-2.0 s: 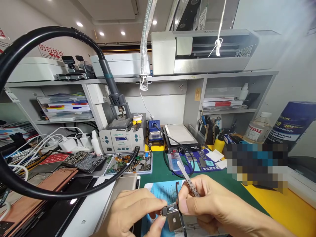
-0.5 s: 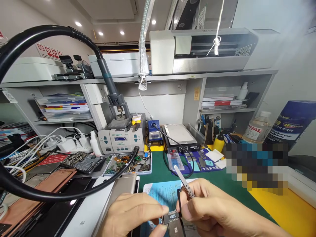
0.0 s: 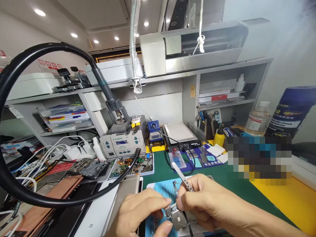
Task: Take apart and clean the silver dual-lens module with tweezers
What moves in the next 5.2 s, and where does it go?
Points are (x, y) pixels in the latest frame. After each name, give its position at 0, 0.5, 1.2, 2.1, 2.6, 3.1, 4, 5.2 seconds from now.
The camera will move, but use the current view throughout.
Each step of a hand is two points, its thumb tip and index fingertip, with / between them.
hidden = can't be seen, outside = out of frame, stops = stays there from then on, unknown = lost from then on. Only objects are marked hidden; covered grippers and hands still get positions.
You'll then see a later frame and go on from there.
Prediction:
silver dual-lens camera module: (177, 217) (179, 209) (171, 198) (167, 195) (174, 207) (176, 212) (179, 223) (179, 227)
silver perforated tweezers: (187, 185) (190, 179) (190, 171) (192, 168) (196, 167) (189, 174) (186, 178) (183, 177)
left hand: (165, 222)/(172, 205) (164, 208)/(174, 199) (159, 198)/(168, 192) (156, 197)/(164, 192) (160, 207)/(169, 201) unknown
right hand: (182, 207)/(190, 207) (183, 201)/(198, 202) (181, 180)/(184, 188) (180, 171)/(195, 190) (184, 162)/(187, 193) (179, 166)/(178, 190) (177, 169)/(177, 194) (175, 171)/(177, 193)

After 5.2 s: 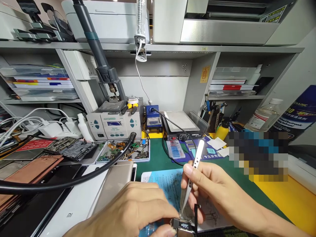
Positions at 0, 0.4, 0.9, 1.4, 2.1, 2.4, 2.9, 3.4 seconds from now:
silver perforated tweezers: (193, 172) (193, 172) (193, 173) (193, 173) (195, 174) (196, 176) (197, 176) (205, 177)
left hand: outside/(183, 220) outside/(184, 225) (172, 227)/(185, 234) (170, 231)/(183, 232) outside/(177, 234) (176, 233)/(177, 231) outside/(181, 225) (174, 231)/(180, 231)
right hand: (183, 163)/(182, 189) (184, 162)/(184, 187) (182, 164)/(182, 191) (183, 163)/(183, 190) (182, 168)/(184, 194) (183, 172)/(184, 197) (184, 177)/(184, 198) (188, 178)/(195, 207)

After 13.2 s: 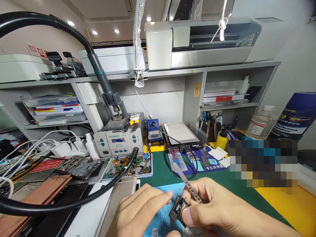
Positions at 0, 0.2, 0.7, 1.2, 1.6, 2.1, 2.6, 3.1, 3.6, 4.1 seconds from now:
silver dual-lens camera module: (181, 212) (181, 216) (181, 227) (172, 202) (161, 183) (169, 196) (169, 195) (166, 195) stops
silver perforated tweezers: (192, 190) (192, 193) (192, 199) (191, 174) (193, 175) (192, 181) (191, 179) (193, 176) stops
right hand: (181, 217)/(199, 217) (185, 226)/(201, 221) outside/(197, 232) (183, 180)/(188, 196) (179, 182)/(179, 188) (173, 193)/(185, 204) (177, 193)/(189, 206) (176, 182)/(191, 197) (178, 181)/(190, 199) (180, 175)/(185, 196)

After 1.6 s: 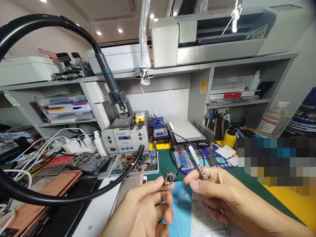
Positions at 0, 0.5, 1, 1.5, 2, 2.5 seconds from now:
silver dual-lens camera module: (169, 179) (177, 192) (178, 192) (175, 191) stops
left hand: (163, 176)/(174, 186) (168, 187)/(184, 200) (171, 190)/(188, 213) (168, 188)/(185, 211) (168, 189)/(185, 210) (166, 186)/(184, 205)
right hand: (188, 179)/(188, 185) (183, 190)/(195, 201) (185, 190)/(199, 203) (185, 179)/(201, 194) (187, 177)/(200, 196) (188, 172)/(194, 193)

